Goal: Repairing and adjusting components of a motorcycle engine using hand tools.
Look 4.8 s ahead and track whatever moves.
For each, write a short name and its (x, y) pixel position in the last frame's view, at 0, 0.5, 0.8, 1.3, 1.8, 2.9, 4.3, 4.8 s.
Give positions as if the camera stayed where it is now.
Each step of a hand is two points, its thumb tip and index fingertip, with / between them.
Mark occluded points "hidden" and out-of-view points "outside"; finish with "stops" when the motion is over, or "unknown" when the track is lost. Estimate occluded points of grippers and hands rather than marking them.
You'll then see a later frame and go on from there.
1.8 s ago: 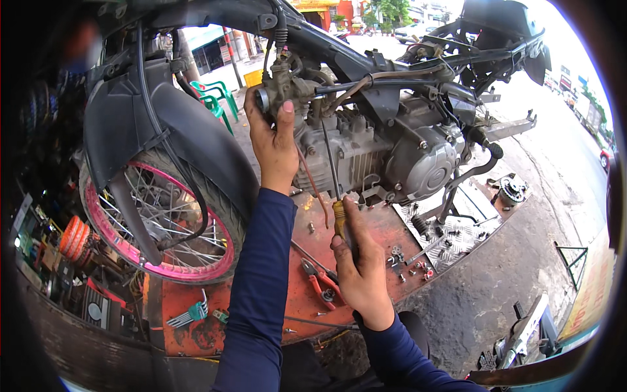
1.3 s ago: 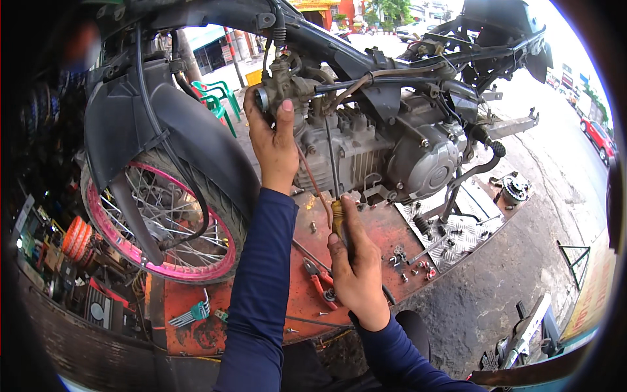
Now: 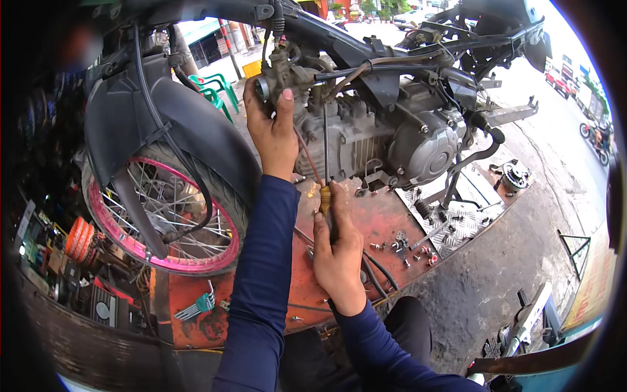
yellow-handled screwdriver: (325, 189) (385, 239) (370, 246) stops
black long-nose pliers: (372, 269) (372, 269) (360, 268) (373, 271) (337, 179) (287, 155) (388, 188) (411, 173)
left hand: (290, 89)/(261, 75) (291, 80)/(263, 66) (287, 85)/(259, 73) (290, 85)/(259, 72) (287, 87)/(254, 74) (289, 87)/(258, 75) (317, 109)/(333, 61) (317, 102)/(323, 63)
right hand: (323, 218)/(338, 183) (391, 255)/(392, 235) (374, 271)/(379, 251) (386, 284)/(378, 281) (342, 191)/(314, 189) (303, 144)/(281, 147) (374, 160)/(365, 179) (381, 159)/(381, 179)

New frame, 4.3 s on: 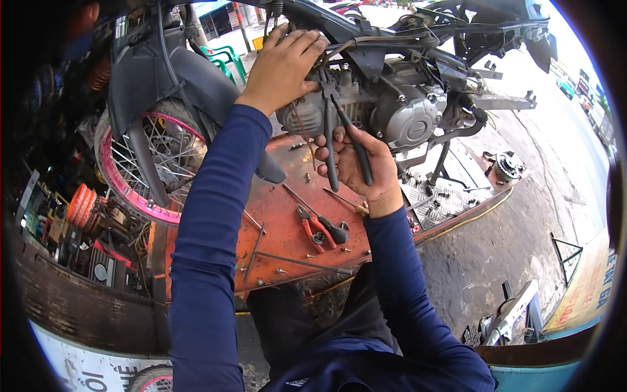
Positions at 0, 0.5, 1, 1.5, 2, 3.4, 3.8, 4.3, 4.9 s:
black long-nose pliers: (335, 120) (340, 117) (341, 118) (340, 117) (338, 116) (336, 123) (332, 119) (327, 206) (348, 214)
left hand: (312, 79)/(327, 39) (313, 73)/(319, 40) (314, 74)/(313, 44) (313, 75)/(311, 44) (313, 75)/(310, 45) (312, 59)/(314, 43) (312, 65)/(315, 42) (311, 64)/(312, 39) (321, 62)/(314, 32)
right hand: (357, 124)/(346, 138) (362, 122)/(361, 140) (361, 127)/(359, 143) (359, 128)/(356, 146) (358, 129)/(354, 148) (352, 137)/(337, 152) (353, 128)/(340, 140) (343, 231)/(346, 225) (356, 229)/(359, 221)

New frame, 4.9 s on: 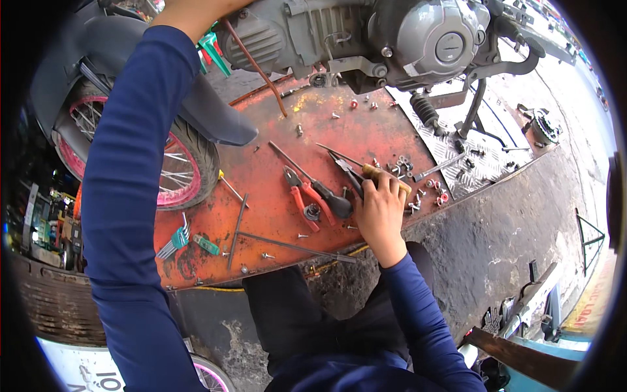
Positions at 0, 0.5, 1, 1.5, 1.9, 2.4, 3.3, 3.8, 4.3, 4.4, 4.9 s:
yellow-handled screwdriver: (365, 169) (365, 169) (367, 171) (365, 179) (311, 45) (299, 48) (299, 57) (295, 56) (290, 65) stops
right hand: (363, 197)/(367, 186) (336, 200)/(336, 191) (376, 177)/(381, 175) (371, 223)/(374, 181) (332, 138)/(337, 68) (337, 130)/(338, 65) (337, 128)/(343, 68) (333, 126)/(336, 69) (310, 136)/(323, 89) (309, 138)/(323, 95) (313, 130)/(324, 78)

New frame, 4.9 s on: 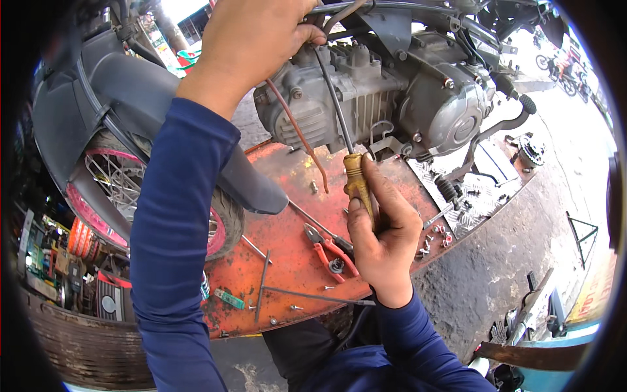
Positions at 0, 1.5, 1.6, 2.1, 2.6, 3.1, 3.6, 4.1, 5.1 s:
yellow-handled screwdriver: (353, 158) (350, 158) (350, 158) (343, 157) (343, 158) (342, 158) (340, 155) (339, 156) (351, 221)
right hand: (355, 206)/(365, 158) (354, 207)/(364, 161) (354, 208)/(364, 161) (346, 201)/(358, 159) (345, 202)/(357, 162) (342, 200)/(355, 159) (341, 198)/(355, 157) (338, 199)/(352, 159) (386, 246)/(390, 233)

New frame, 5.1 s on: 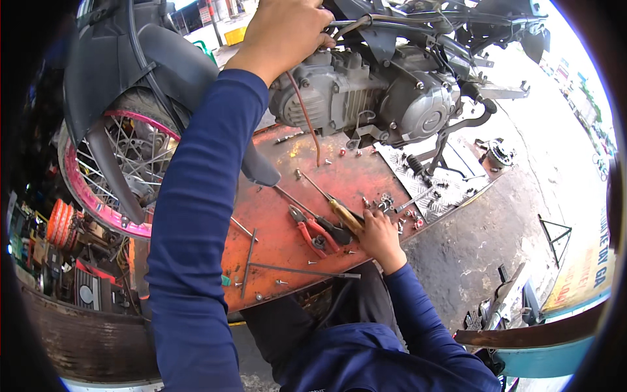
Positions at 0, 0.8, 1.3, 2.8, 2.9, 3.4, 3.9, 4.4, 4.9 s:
black long-nose pliers: (359, 220) (388, 218) (347, 118) (339, 98) (339, 97) (337, 100) (346, 109) (338, 109) (330, 103)
left hand: (328, 39)/(322, 24) (328, 45)/(323, 20) (319, 50)/(323, 16) (312, 41)/(315, 21) (312, 40)/(315, 22) (312, 45)/(316, 23) (312, 77)/(298, 58) (334, 107)/(323, 113) (331, 106)/(323, 113)
right hand: (364, 228)/(367, 216) (398, 263)/(396, 260) (365, 173)/(332, 164) (354, 149)/(349, 145) (352, 149)/(349, 145) (349, 148)/(343, 144) (382, 157)/(350, 149) (367, 151)/(343, 144) (347, 146)/(333, 144)

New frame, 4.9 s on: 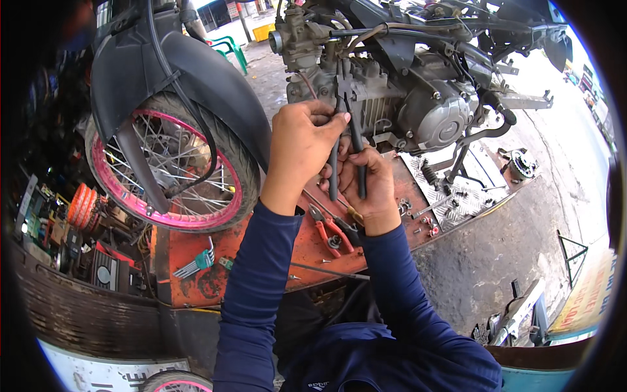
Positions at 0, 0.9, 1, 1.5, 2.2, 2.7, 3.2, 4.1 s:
black long-nose pliers: (347, 113) (337, 115) (336, 113) (335, 112) (339, 114) (355, 212) (366, 213) (371, 214)
left hand: (348, 115)/(341, 121) (333, 123)/(331, 122) (335, 122)/(333, 121) (331, 121)/(327, 115) (333, 120)/(327, 111) (308, 108)/(308, 102) (342, 86)/(339, 64) (347, 97)/(352, 74)
right hand: (362, 154)/(349, 151) (339, 149)/(330, 145) (343, 139)/(329, 146) (343, 132)/(323, 143) (339, 133)/(321, 141) (367, 230)/(373, 235) (366, 226)/(373, 219) (352, 58)/(354, 60)

